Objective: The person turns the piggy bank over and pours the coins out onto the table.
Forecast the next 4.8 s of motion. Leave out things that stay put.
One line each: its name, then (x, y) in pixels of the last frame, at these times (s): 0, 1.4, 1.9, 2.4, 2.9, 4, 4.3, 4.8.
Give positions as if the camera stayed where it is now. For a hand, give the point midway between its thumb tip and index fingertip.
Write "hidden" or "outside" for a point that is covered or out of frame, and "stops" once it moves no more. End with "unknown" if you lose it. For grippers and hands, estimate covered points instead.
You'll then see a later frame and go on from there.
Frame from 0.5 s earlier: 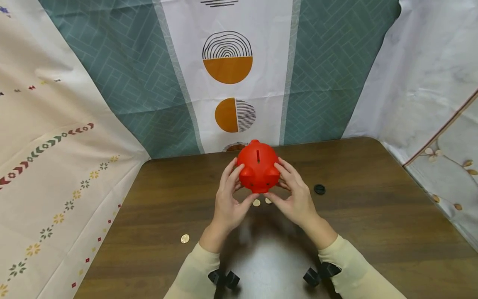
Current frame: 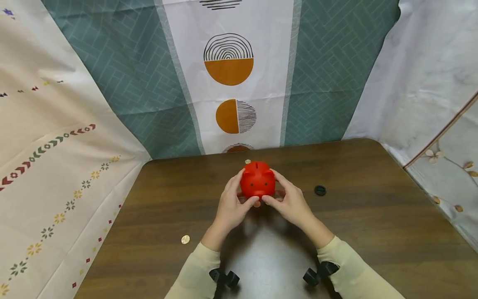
red piggy bank: (258, 181) (259, 179) (259, 179) (259, 167) (259, 178) (260, 165) (260, 173) (260, 164)

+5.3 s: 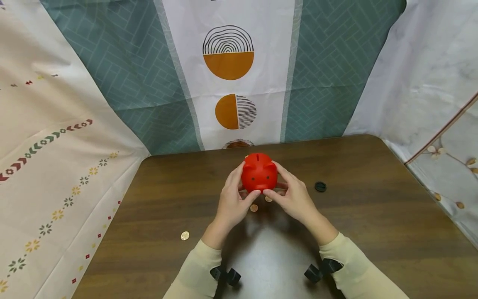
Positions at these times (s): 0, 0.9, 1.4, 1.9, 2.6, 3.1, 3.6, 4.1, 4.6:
red piggy bank: (259, 173) (255, 171) (241, 177) (223, 182) (202, 190) (196, 189) stops
left hand: (252, 176) (249, 176) (235, 179) (216, 185) (192, 195) (186, 194) stops
right hand: (265, 177) (263, 180) (250, 183) (232, 188) (207, 194) (200, 193) stops

